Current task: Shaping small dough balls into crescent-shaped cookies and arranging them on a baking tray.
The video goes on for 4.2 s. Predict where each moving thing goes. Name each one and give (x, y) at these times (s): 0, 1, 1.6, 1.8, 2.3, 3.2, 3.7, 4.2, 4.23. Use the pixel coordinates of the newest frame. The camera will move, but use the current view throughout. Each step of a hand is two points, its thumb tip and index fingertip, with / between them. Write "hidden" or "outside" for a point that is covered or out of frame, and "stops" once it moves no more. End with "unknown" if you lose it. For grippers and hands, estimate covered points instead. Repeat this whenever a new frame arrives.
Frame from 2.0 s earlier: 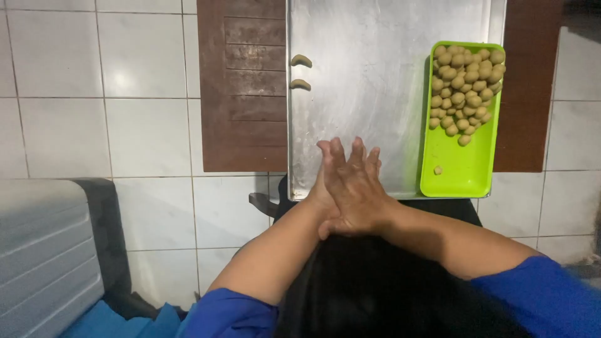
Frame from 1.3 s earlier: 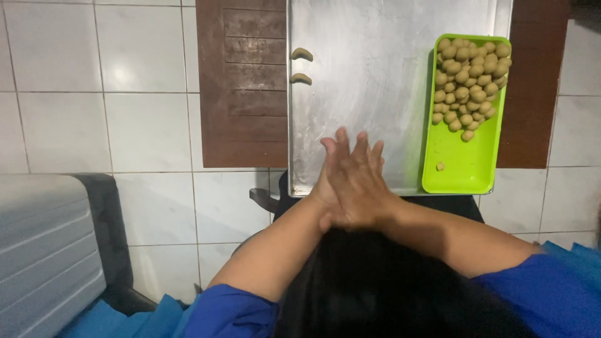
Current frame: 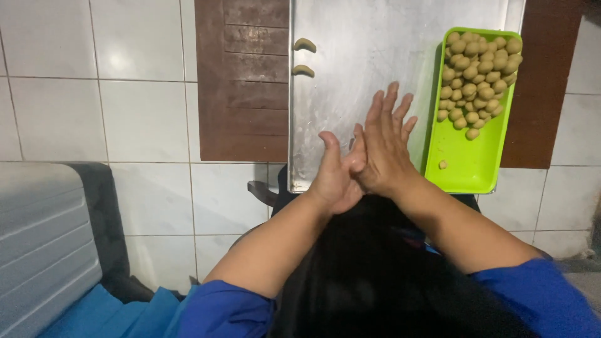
left hand: (314, 131)/(372, 126) (313, 130)/(370, 125) (320, 133)/(383, 132) (310, 127)/(387, 127) (332, 134)/(391, 138) (314, 134)/(367, 125) (316, 130)/(375, 121) (316, 131)/(368, 98) (314, 133)/(365, 105)
right hand: (348, 168)/(377, 95) (324, 222)/(326, 150) (321, 209)/(339, 125) (334, 198)/(357, 121) (338, 178)/(376, 97) (323, 232)/(334, 152) (346, 173)/(379, 105) (336, 194)/(358, 119) (334, 203)/(353, 124)

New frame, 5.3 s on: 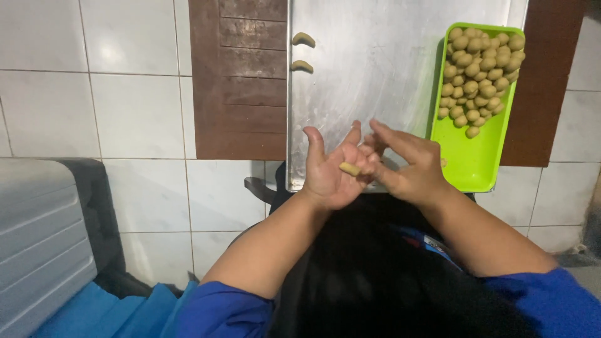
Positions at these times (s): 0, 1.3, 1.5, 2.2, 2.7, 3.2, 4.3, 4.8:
crescent dough cookie: (303, 38) (303, 38) (303, 38) (303, 38) (305, 39) outside outside outside
crescent dough cookie: (302, 66) (302, 66) (302, 66) (302, 66) (302, 66) (302, 66) (301, 41) outside
crescent dough cookie: (350, 169) (352, 35) outside outside stops
left hand: (297, 134)/(359, 123) (298, 119)/(298, 126) (294, 131)/(302, 128) (292, 121)/(304, 120) (291, 122)/(301, 121) (289, 122)/(300, 121) (290, 122)/(299, 122) (287, 115)/(298, 119)
right hand: (361, 169)/(374, 124) (356, 38)/(352, 29) outside outside (306, 50)/(301, 29) outside (300, 45)/(298, 37) (302, 3)/outside

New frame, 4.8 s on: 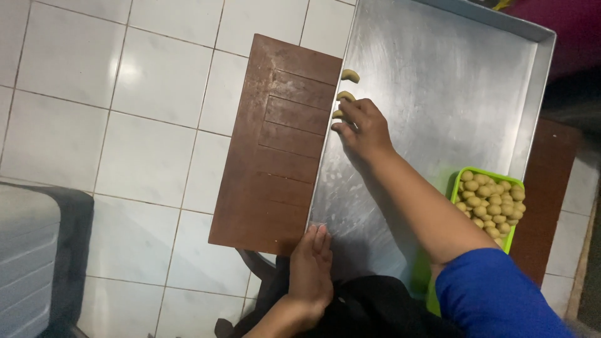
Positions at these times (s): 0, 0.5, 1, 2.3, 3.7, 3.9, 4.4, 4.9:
metal baking tray: (430, 153) (430, 153) (425, 157) (433, 170) (422, 177) (422, 177) (424, 189) (422, 182)
green plastic container of dough balls: (481, 233) (481, 233) (461, 233) (459, 215) (489, 200) stops
crescent dough cookie: (339, 115) (342, 115) (342, 115) (342, 115) (342, 115) (342, 115) (381, 270) (385, 271)
left hand: (311, 230)/(316, 225) (323, 217)/(322, 209) (309, 200)/(293, 196) (399, 280)/(378, 271) (348, 282)/(346, 266) (328, 275)/(327, 267) (336, 289)/(331, 261) (327, 287)/(324, 261)
right hand: (338, 124)/(338, 104) (404, 228)/(404, 226) (479, 270)/(500, 265) (466, 245)/(478, 245) (413, 284)/(413, 277) (407, 278)/(407, 275) (384, 272)/(382, 267) (386, 269)/(387, 266)

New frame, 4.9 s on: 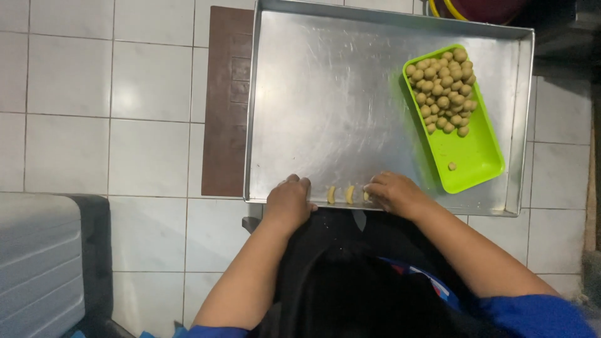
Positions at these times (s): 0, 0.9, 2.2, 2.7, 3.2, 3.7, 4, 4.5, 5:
crescent dough cookie: (349, 194) (349, 194) (353, 203) (361, 127) (346, 30) stops
crescent dough cookie: (366, 195) (363, 47) (362, 35) stops
crescent dough cookie: (331, 194) (331, 194) (331, 194) (331, 194) (331, 194) (331, 194) (333, 203) (338, 100) (327, 30)
left hand: (310, 209)/(305, 189) (315, 215)/(313, 216) (303, 216)/(307, 213) (304, 216)/(307, 216) (302, 214)/(304, 219) (303, 216)/(303, 218) (303, 214)/(306, 215) (304, 227)/(308, 219) (302, 214)/(305, 220)
right hand: (370, 198)/(370, 194) (362, 49)/(365, 53) (358, 201)/(352, 201) (362, 135)/(364, 127) (346, 33)/(348, 33) (335, 125)/(330, 115) (338, 206)/(330, 205) (336, 106)/(340, 101) (328, 33)/(330, 35)

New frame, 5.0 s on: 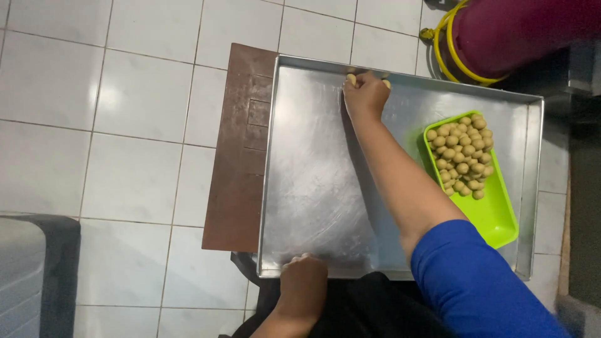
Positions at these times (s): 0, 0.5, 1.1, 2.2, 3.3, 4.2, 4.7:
green plastic container of dough balls: (470, 180) (470, 180) (456, 197) (403, 245) stops
left hand: (309, 270)/(313, 275) (308, 282)/(316, 274) (329, 271)/(334, 272) (331, 226)/(358, 222) (322, 241)/(374, 229) outside/(371, 251) (329, 254)/(385, 255)
right hand: (350, 81)/(352, 84) (397, 180)/(402, 176) (436, 229)/(435, 227) (415, 238)/(421, 219) outside/(344, 238) (346, 332)/(378, 246) outside/(364, 274)

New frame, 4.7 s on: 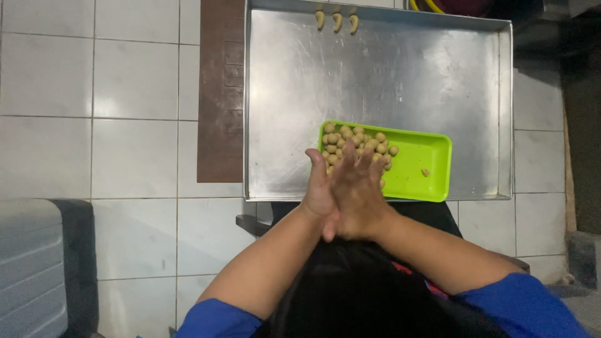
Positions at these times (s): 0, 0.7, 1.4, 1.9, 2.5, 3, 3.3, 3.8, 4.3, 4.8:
left hand: (306, 157)/(354, 145) (320, 143)/(383, 137) (314, 237)/(338, 146) (308, 156)/(361, 152) (320, 136)/(379, 130) (301, 143)/(364, 132) (302, 179)/(353, 119) (300, 154)/(353, 129) (304, 155)/(365, 121) (301, 151)/(363, 121)
right hand: (318, 244)/(335, 160) (313, 258)/(325, 177) (329, 212)/(356, 140) (319, 245)/(325, 171) (325, 207)/(344, 134) (323, 227)/(332, 149) (313, 252)/(321, 173) (335, 191)/(369, 127) (341, 175)/(374, 112) (331, 202)/(356, 127)

